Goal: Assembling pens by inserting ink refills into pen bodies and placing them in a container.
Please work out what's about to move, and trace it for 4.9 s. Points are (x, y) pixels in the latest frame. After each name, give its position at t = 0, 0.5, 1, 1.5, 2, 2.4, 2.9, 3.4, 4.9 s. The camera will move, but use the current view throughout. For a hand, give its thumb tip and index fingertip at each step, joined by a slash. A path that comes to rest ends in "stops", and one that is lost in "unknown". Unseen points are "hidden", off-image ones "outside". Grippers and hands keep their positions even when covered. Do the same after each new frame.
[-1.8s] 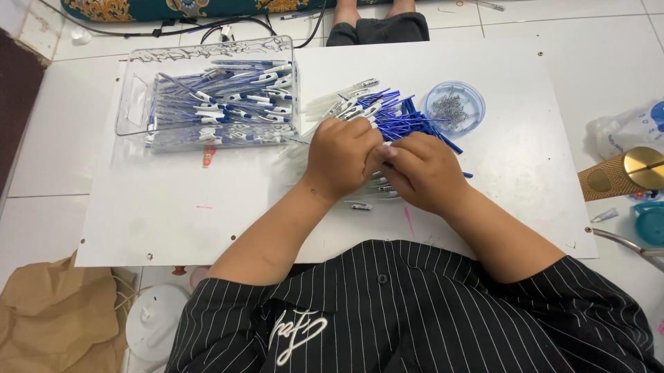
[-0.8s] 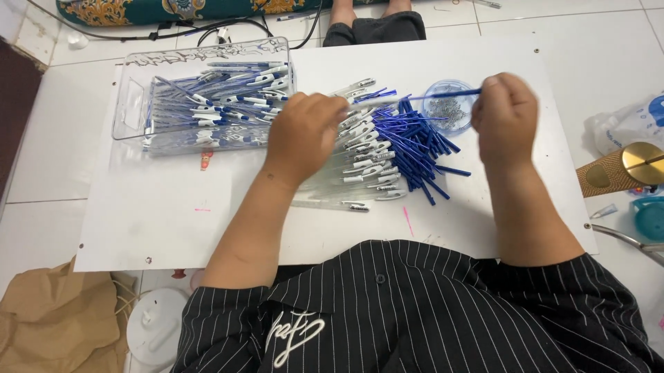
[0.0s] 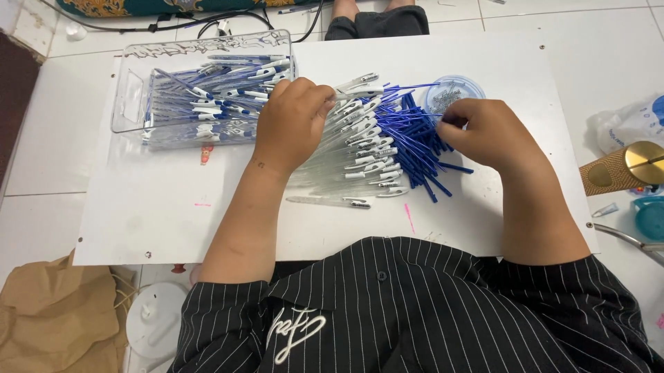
clear pen with white clip: (340, 94) (338, 95) (348, 99) (348, 96) (387, 127) (363, 118) hidden hidden hidden
thin blue ink refill: (413, 87) (418, 94) (423, 103) hidden hidden hidden hidden hidden hidden
left hand: (330, 100)/(331, 97) (327, 95)/(330, 93) (350, 109)/(347, 96) (344, 101)/(340, 109) (385, 132)/(380, 136) (359, 126)/(359, 119) (343, 108)/(321, 96) (286, 80)/(267, 117) (383, 131)/(373, 136)
right hand: (447, 127)/(448, 118) (454, 94)/(445, 95) (449, 99)/(439, 101) (451, 112)/(448, 104) (393, 138)/(395, 129) (449, 98)/(448, 92) (462, 97)/(465, 92) (453, 88)/(464, 101) (386, 154)/(383, 151)

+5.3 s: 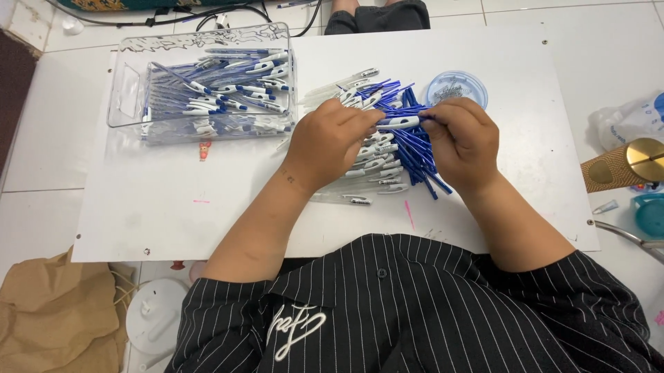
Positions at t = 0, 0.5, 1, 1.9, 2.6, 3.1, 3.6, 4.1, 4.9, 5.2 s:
clear pen with white clip: (382, 124) (358, 105) (342, 95) (372, 107) (392, 127) (383, 121) hidden hidden hidden hidden
blue pen plunger rod: (425, 119) (484, 81) (486, 73) (457, 99) hidden hidden hidden hidden hidden hidden
left hand: (371, 124)/(382, 115) (341, 107)/(356, 99) (337, 102)/(341, 92) (361, 115)/(364, 109) (376, 121)/(386, 121) (369, 112)/(380, 116) (341, 120)/(339, 118) (282, 77)/(267, 69) (284, 81)/(268, 117) (311, 76)/(310, 80)
right hand: (428, 113)/(422, 117) (526, 71)/(513, 84) (528, 62)/(513, 74) (481, 79)/(473, 88) (427, 95)/(411, 129) (411, 109)/(407, 133) (485, 63)/(482, 67) (467, 80)/(471, 87) (460, 79)/(461, 115) (427, 102)/(430, 106)

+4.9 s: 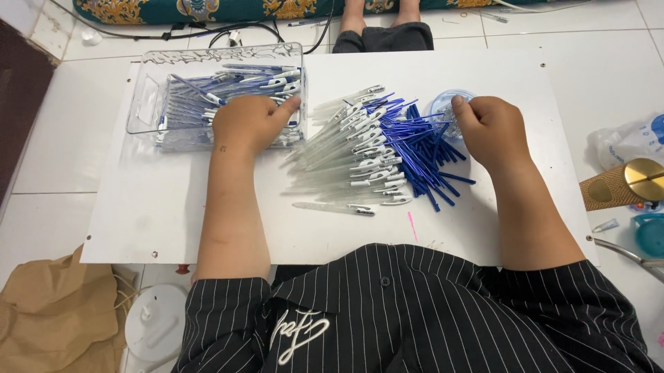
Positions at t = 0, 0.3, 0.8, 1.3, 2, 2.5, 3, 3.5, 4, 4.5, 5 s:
clear pen with white clip: hidden (322, 114) (383, 134) (381, 138) (351, 109) (367, 122) (354, 111) (356, 113) (397, 145) (374, 126) hidden
thin blue ink refill: hidden hidden hidden hidden hidden (421, 120) (437, 106) hidden hidden hidden hidden
left hand: (294, 95)/(276, 128) (320, 92)/(319, 94) (390, 147)/(385, 115) (370, 137)/(380, 132) (346, 118)/(348, 107) (358, 126)/(364, 119) (349, 118)/(353, 109) (348, 119)/(354, 112) (390, 131)/(397, 136) (355, 120)/(369, 119) (345, 139)/(347, 126)
right hand: (463, 97)/(463, 131) (431, 118)/(434, 122) (423, 136)/(412, 134) (420, 138)/(416, 141) (475, 111)/(462, 118) (424, 126)/(429, 107) (479, 110)/(467, 116) (425, 138)/(427, 128) (416, 136)/(393, 142) (430, 120)/(420, 133) (479, 81)/(463, 105)

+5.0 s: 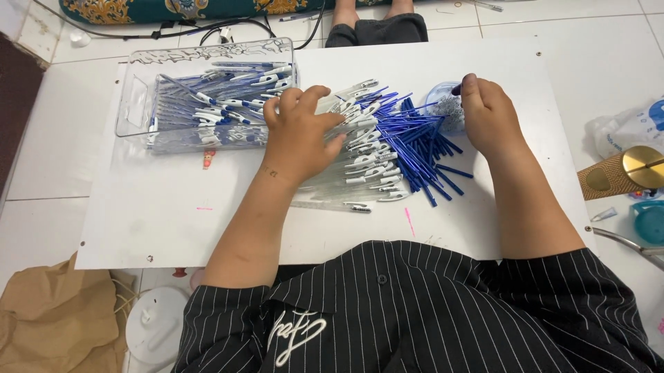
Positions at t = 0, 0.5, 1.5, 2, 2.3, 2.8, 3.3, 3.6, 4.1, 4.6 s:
clear pen with white clip and blue button: hidden hidden hidden hidden (257, 91) (248, 73) stops
left hand: (339, 136)/(341, 122) (274, 88)/(262, 114) (267, 102)/(250, 54) (272, 115)/(260, 105) (267, 103)/(265, 97) (280, 109)/(255, 82) (268, 105)/(271, 100) (351, 131)/(352, 67) (375, 128)/(393, 88) (375, 134)/(383, 111)
right hand: (473, 72)/(458, 97) (461, 80)/(454, 115) (455, 85)/(455, 103) (440, 98)/(446, 115) (440, 104)/(444, 111) (439, 99)/(442, 103) (433, 106)/(437, 105) (404, 143)/(402, 122) (412, 140)/(407, 135) (419, 127)/(415, 127)

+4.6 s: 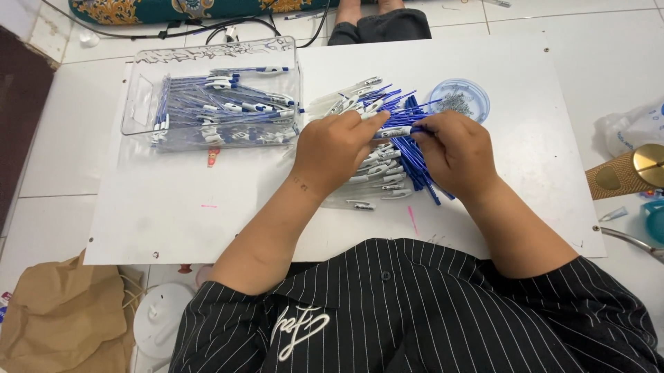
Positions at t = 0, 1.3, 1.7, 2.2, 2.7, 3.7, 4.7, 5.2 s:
clear pen with white clip: (380, 134) (359, 112) (375, 124) (376, 129) (355, 108) (369, 114) hidden hidden
left hand: (377, 133)/(385, 110) (352, 120)/(354, 110) (355, 116)/(372, 108) (359, 115)/(375, 115) (340, 103)/(355, 97) (352, 106)/(366, 106) (281, 96)/(269, 110) (278, 74)/(263, 65)
right hand: (421, 126)/(417, 126) (435, 124)/(434, 123) (436, 101)/(421, 115) (413, 122)/(404, 137) (433, 118)/(438, 115) (429, 109)/(421, 116) (449, 101)/(455, 108) (463, 89)/(460, 94)

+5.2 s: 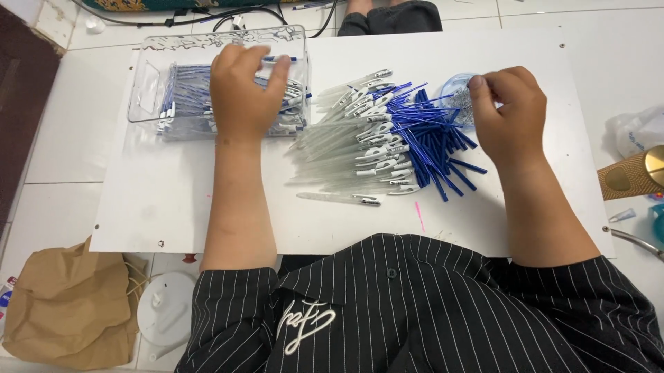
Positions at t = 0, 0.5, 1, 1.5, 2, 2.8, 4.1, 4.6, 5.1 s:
clear pen with white clip: hidden hidden (395, 128) (391, 125) (365, 102) (361, 98) (362, 98) (384, 107) (387, 107)
blue pen plunger rod: hidden hidden (433, 128) (461, 108) (487, 89) hidden hidden hidden hidden
thin blue ink refill: hidden hidden hidden hidden (432, 93) (431, 87) (452, 94) hidden hidden
left hand: (285, 59)/(270, 50) (385, 113)/(408, 104) (394, 129)/(407, 108) (381, 130)/(390, 119) (359, 109)/(360, 105) (350, 108)/(354, 101) (363, 106)/(364, 104) (375, 116)/(383, 112) (379, 127)/(383, 110)
right hand: (478, 79)/(475, 84) (407, 137)/(408, 120) (431, 125)/(429, 122) (434, 123)/(425, 140) (521, 88)/(504, 99) (451, 120)/(454, 131) (497, 91)/(483, 96) (452, 101)/(462, 98) (454, 104)/(446, 103)

